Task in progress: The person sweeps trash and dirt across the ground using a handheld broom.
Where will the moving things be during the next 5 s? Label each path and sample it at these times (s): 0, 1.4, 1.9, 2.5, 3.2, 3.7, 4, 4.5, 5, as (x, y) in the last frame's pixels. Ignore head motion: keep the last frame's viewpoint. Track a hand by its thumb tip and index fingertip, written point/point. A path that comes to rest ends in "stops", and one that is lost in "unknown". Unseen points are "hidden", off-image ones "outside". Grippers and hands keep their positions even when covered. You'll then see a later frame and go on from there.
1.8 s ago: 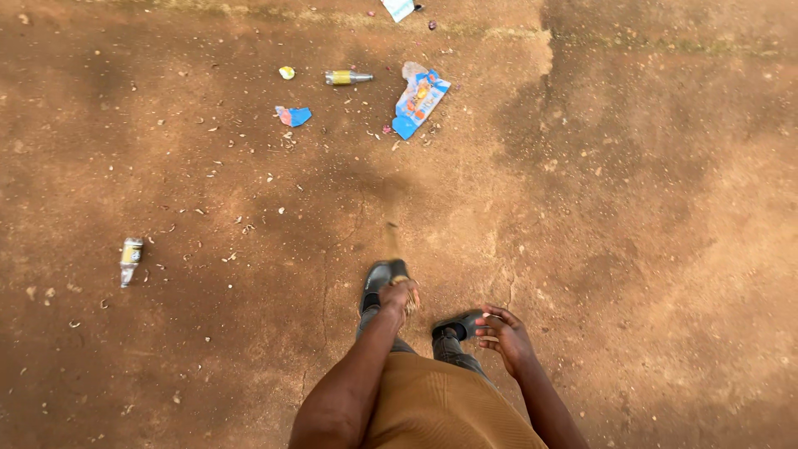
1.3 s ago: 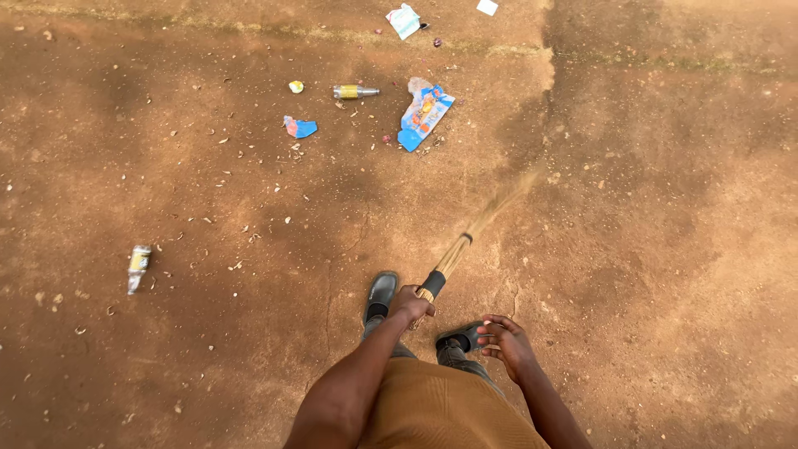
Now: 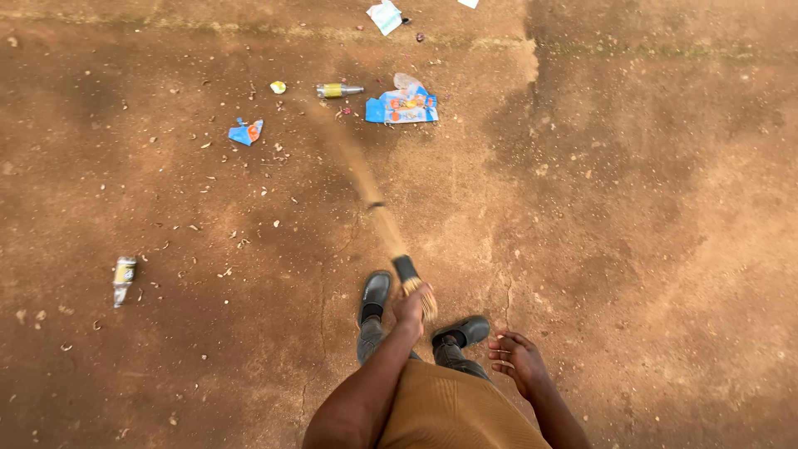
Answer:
straw hand broom: (375, 206) (350, 226) (388, 236) (428, 234) (408, 228) (352, 159) (466, 157) (414, 179) (510, 155)
left hand: (422, 284)/(415, 283) (416, 281)/(405, 282) (395, 303)/(388, 303) (395, 313)/(383, 299) (382, 303)/(372, 293) (399, 238)/(387, 232) (442, 228)/(438, 228) (360, 203)/(390, 214) (352, 208)/(381, 214)
right hand: (503, 339)/(497, 334) (508, 320)/(502, 315) (487, 313)/(481, 308) (487, 331)/(482, 328) (475, 326)/(470, 323) (474, 279)/(467, 279) (448, 216)/(437, 224) (453, 241)/(452, 222) (489, 224)/(504, 214)

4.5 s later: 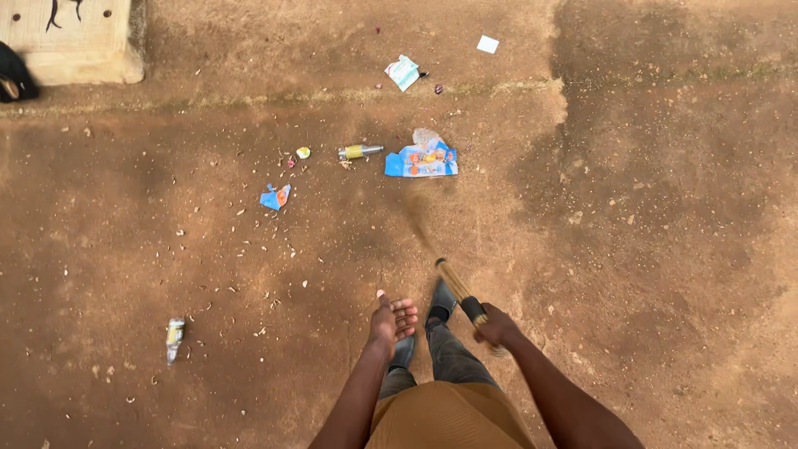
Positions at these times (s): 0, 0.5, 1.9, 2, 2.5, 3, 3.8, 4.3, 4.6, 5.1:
straw hand broom: (441, 263) (548, 248) (504, 221) (542, 216) (487, 215) (497, 250) (508, 251) (600, 242) (491, 201) (596, 199)
large blue and orange wrapper: (424, 160) (424, 160) (420, 91) (404, 88) stops
small bottle with yellow label: (359, 151) (359, 151) (361, 32) (366, 24) outside stops
left hand: (381, 294)/(411, 305) (371, 302)/(401, 307) (418, 290)/(444, 294) (419, 287)/(446, 292) (405, 304)/(433, 306) (411, 287)/(437, 293) (411, 273)/(437, 280) (403, 275)/(428, 281) (400, 276)/(425, 278) (404, 270)/(430, 270)
right hand: (476, 339)/(478, 313) (517, 324)/(536, 309) (561, 319)/(553, 273) (557, 320)/(568, 280) (561, 293)/(554, 252) (511, 328)/(517, 298) (533, 330)/(535, 304) (545, 280)/(569, 277) (543, 278)/(543, 244) (552, 247)/(576, 237)

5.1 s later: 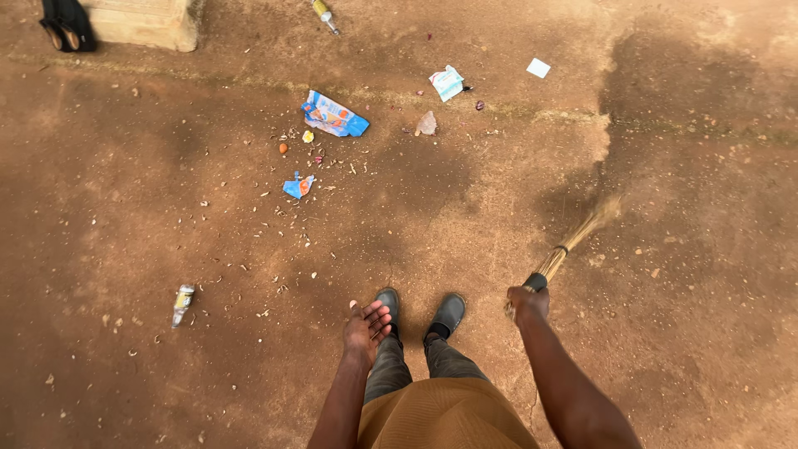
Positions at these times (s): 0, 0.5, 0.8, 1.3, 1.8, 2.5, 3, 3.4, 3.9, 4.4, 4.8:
straw hand broom: (561, 249) (478, 211) (530, 236) (453, 195) (453, 186) (480, 188) (491, 150) (431, 177) (505, 175) (483, 147) (456, 142)
translucent plastic scrap: (428, 123) (399, 112) outside stops
left hand: (352, 303)/(380, 305) (348, 283)/(376, 286) (353, 258)/(380, 262) (359, 212)/(385, 217) (375, 193)/(399, 199) (367, 185)/(391, 190) (381, 177)/(405, 183) (377, 178)/(399, 185) (382, 177)/(403, 184) (391, 186)/(405, 192) (329, 193)/(343, 194)
right hand: (510, 293)/(538, 285) (516, 308)/(520, 264) (484, 278)/(510, 269) (488, 296)/(490, 254) (491, 255)/(498, 226) (473, 243)/(496, 233) (487, 245)/(506, 211) (493, 249)/(495, 216) (482, 230)/(496, 226) (498, 243)/(509, 212) (464, 199)/(473, 189)

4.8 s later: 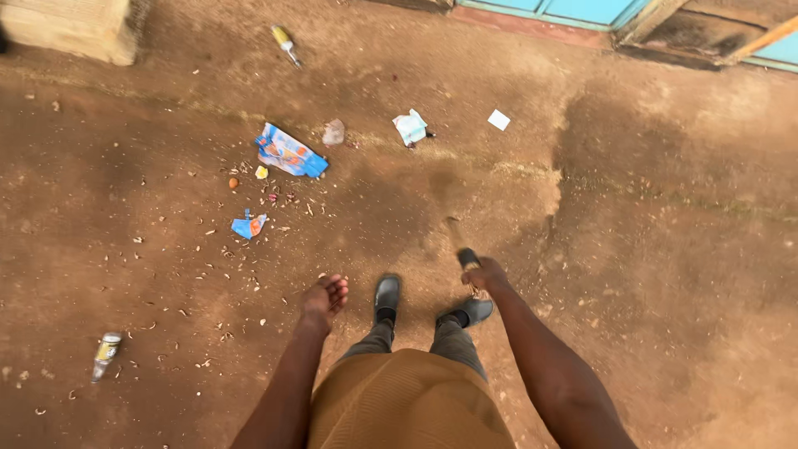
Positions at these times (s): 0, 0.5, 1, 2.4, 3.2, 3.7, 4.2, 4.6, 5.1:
straw hand broom: (453, 221) (487, 224) (421, 219) (472, 222) (536, 228) (559, 219) (511, 205) (488, 224) (513, 209)
crumpled white and teal wrapper: (410, 127) (397, 124) (533, 114) stops
small white paper square: (499, 120) (499, 120) (499, 120) (499, 120) (499, 120) (332, 105) (309, 122) stops
translucent plastic scrap: (333, 132) (286, 100) (373, 119) stops
left hand: (324, 277)/(338, 278) (348, 271)/(362, 276) (353, 276)/(365, 279) (394, 265)/(407, 264) (402, 270)/(414, 272) (402, 273)/(413, 274) (407, 273)/(418, 275) stops
right hand: (462, 280)/(470, 267) (460, 294)/(478, 276) (475, 308)/(478, 271) (510, 287)/(510, 269) (531, 287)/(544, 275) (533, 294)/(557, 277) (543, 297)/(551, 263) (497, 287)/(507, 267) (493, 296)/(501, 285)

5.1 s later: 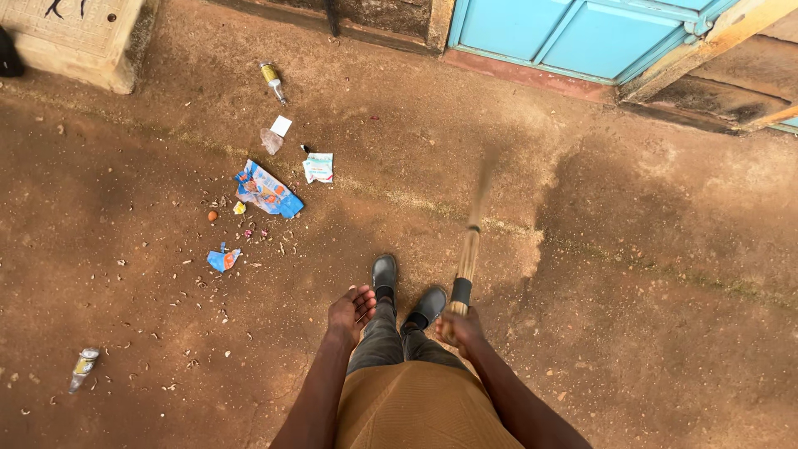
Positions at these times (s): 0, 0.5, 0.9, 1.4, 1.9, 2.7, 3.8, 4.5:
straw hand broom: (474, 229) (468, 240) (488, 265) (418, 229) (381, 246) (459, 234) (469, 177) (425, 162)
left hand: (353, 287)/(367, 289) (347, 281)/(359, 283) (305, 289)/(318, 291) (292, 273)/(304, 276) (320, 236)/(331, 240) (346, 238)/(354, 240) (384, 250)/(396, 253) (384, 257)/(394, 258)
right hand: (443, 317)/(456, 307) (496, 348)/(510, 321) (450, 297)/(470, 291) (418, 331)/(440, 296) (402, 338)/(415, 300) (447, 310)/(465, 287) (514, 274)/(522, 235) (486, 235)/(484, 200)

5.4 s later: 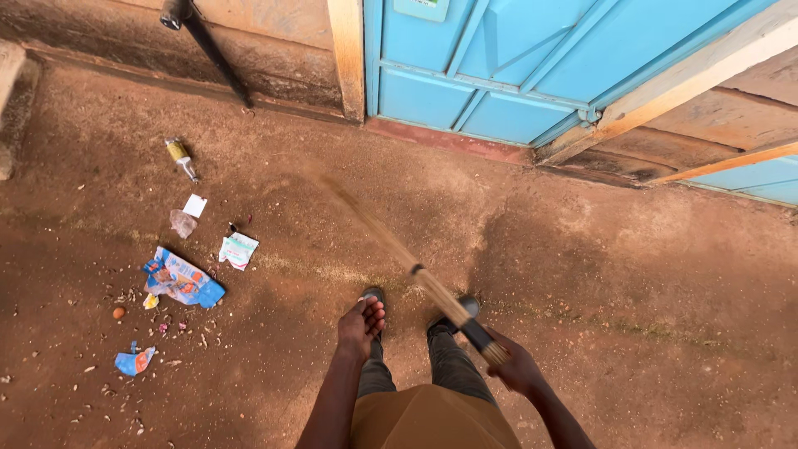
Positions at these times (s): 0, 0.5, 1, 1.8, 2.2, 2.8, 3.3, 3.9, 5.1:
straw hand broom: (416, 268) (497, 220) (419, 252) (373, 221) (440, 239) (401, 205) (336, 209) (348, 141) (423, 227)
left hand: (361, 300)/(374, 301) (362, 318)/(372, 318) (370, 322)/(382, 322) (430, 292)/(429, 303) (423, 297)/(406, 288) (418, 290)/(409, 285) (385, 277)/(372, 273) (384, 196)/(377, 198) (390, 299)/(381, 279)
right hand: (492, 375)/(488, 326) (477, 277)/(483, 266) (474, 349)/(473, 303) (413, 322)/(422, 297) (465, 300)/(463, 293) (469, 294)/(467, 288) (481, 299)/(477, 292) (486, 292)/(484, 285) (471, 279)/(467, 273)

